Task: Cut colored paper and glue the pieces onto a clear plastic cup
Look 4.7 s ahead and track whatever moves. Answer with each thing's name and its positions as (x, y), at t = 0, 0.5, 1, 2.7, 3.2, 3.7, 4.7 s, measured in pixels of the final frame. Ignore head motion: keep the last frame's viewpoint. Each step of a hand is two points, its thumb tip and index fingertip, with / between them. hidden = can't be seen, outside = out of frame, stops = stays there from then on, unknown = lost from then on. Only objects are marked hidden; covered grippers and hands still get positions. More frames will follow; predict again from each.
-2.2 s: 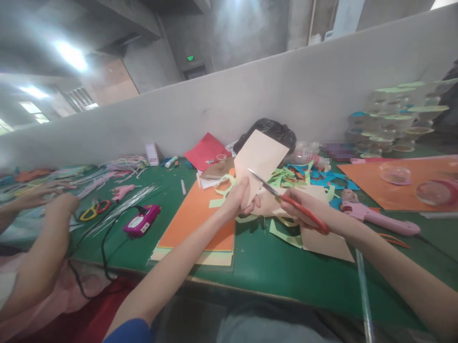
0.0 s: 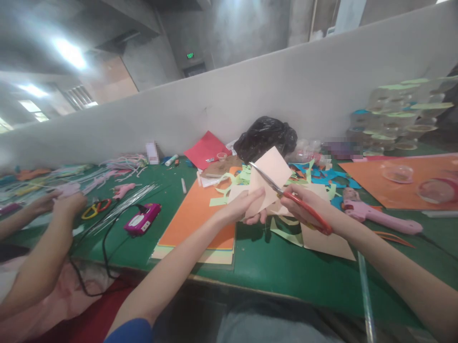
red and yellow handled scissors: (289, 197) (294, 186) hidden (318, 210) stops
peach paper strip: (270, 174) (240, 195) stops
small peach paper square: hidden (252, 181) (248, 178) (266, 190) (271, 188) (282, 195) (284, 185)
left hand: (264, 187)/(268, 211) (265, 187)/(267, 206) (266, 189)/(259, 193) (257, 208)/(264, 182) (262, 207)/(260, 180) (259, 187)/(252, 173) (269, 188)/(269, 180)
right hand: (275, 201)/(288, 202) (280, 192)/(294, 192) unknown

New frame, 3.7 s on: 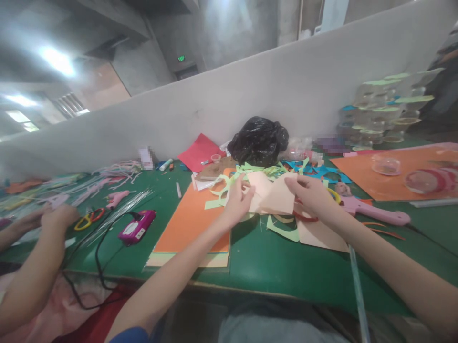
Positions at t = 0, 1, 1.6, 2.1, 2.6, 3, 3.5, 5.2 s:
small peach paper square: (276, 194) (277, 185) (276, 186) (275, 187) (273, 191) (273, 192) (274, 192) (191, 202)
left hand: (252, 187)/(245, 174) (261, 189)/(262, 180) (267, 196)/(260, 178) (260, 191)/(253, 176) (266, 192)/(256, 179) (265, 191)/(264, 186) (261, 188)/(265, 191) (189, 202)/(184, 205)

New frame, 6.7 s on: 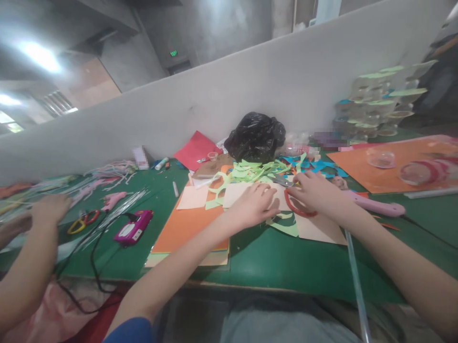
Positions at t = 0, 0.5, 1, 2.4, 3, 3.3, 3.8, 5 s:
peach paper strip: (252, 195) (252, 195) (254, 196) (248, 184) (245, 176) (244, 172) (247, 164) (256, 162)
left hand: (280, 208)/(278, 197) (278, 210)/(272, 194) (268, 201)/(260, 192) (231, 173)/(229, 162) (228, 168)/(224, 161) (227, 168)/(224, 160) (244, 179)/(251, 162) (245, 171)/(246, 173)
right hand: (292, 187)/(294, 189) (292, 192)/(299, 186) (285, 192)/(286, 189) (272, 208)/(279, 205) (271, 201)/(273, 199) (272, 196)/(271, 196) (272, 189)/(266, 192) (268, 184)/(267, 180)

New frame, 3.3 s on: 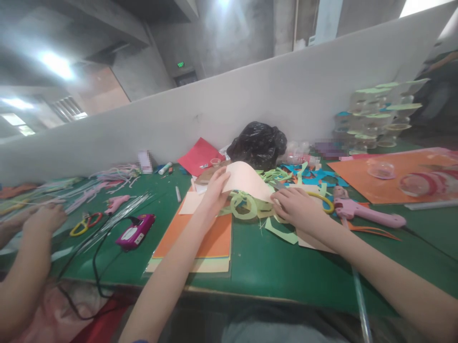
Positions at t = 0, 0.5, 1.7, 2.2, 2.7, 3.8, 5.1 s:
red and yellow handled scissors: (309, 197) (309, 197) (309, 197) (309, 197) (309, 197) (292, 200) (280, 201)
peach paper strip: (247, 179) (250, 173) (260, 171) (276, 165) (250, 161) (250, 160) (246, 156)
left hand: (231, 174)/(228, 167) (248, 186)/(254, 169) (248, 178)/(249, 180) (254, 181)/(250, 182) (239, 174)/(235, 178) (241, 174)/(235, 178) (245, 176)/(238, 180)
right hand: (274, 204)/(273, 204) (274, 197)/(269, 200) (270, 192)/(269, 188) (279, 187)/(280, 188) (295, 204)/(305, 206) (290, 201)/(301, 196) (273, 205)/(285, 208)

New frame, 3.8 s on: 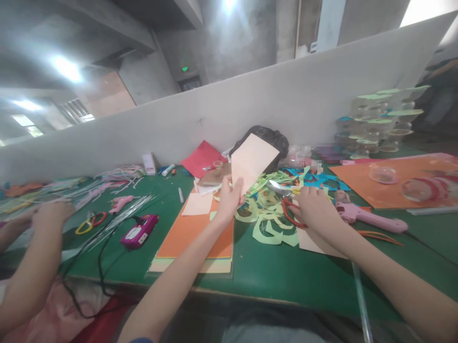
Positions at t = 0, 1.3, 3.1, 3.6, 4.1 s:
red and yellow handled scissors: (293, 202) (280, 203) stops
peach paper strip: (253, 163) (251, 158) (259, 168) (266, 170) (274, 169)
left hand: (243, 176)/(237, 180) (247, 178)/(241, 182) (255, 185)/(248, 191) (258, 188)/(252, 194) (262, 191)/(254, 197)
right hand: (292, 204)/(303, 198) (275, 207)/(287, 210) (272, 207)/(286, 218) unknown

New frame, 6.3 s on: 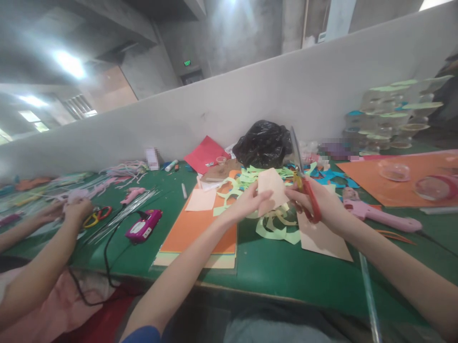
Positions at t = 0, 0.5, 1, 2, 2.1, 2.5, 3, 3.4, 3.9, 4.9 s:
red and yellow handled scissors: (303, 181) (335, 167) (402, 154) (396, 153) (395, 152) (348, 165) (344, 167) (320, 178) (302, 194) (311, 214)
peach paper strip: (272, 189) (249, 173) (312, 190) (306, 190) (303, 188) (284, 187) (284, 187) (256, 168) (239, 173) (285, 187)
large peach paper sheet: (322, 232) (322, 232) (322, 232) (331, 219) (328, 215) (307, 212) (302, 218) stops
left hand: (274, 191)/(271, 185) (255, 172)/(255, 171) (298, 189)/(302, 185) (298, 182)/(303, 185) (294, 180)/(302, 181) (276, 179)/(285, 177) (275, 181)/(284, 180) (251, 167)/(252, 164) (238, 171)/(237, 165) (280, 185)/(280, 177)
right hand: (278, 192)/(294, 194) (311, 164)/(320, 176) (361, 150)/(359, 167) (357, 148)/(352, 170) (357, 148)/(349, 170) (324, 157)/(325, 173) (317, 161)/(323, 175) (298, 178)/(309, 189) (298, 196)/(310, 198) (298, 183)/(298, 188)

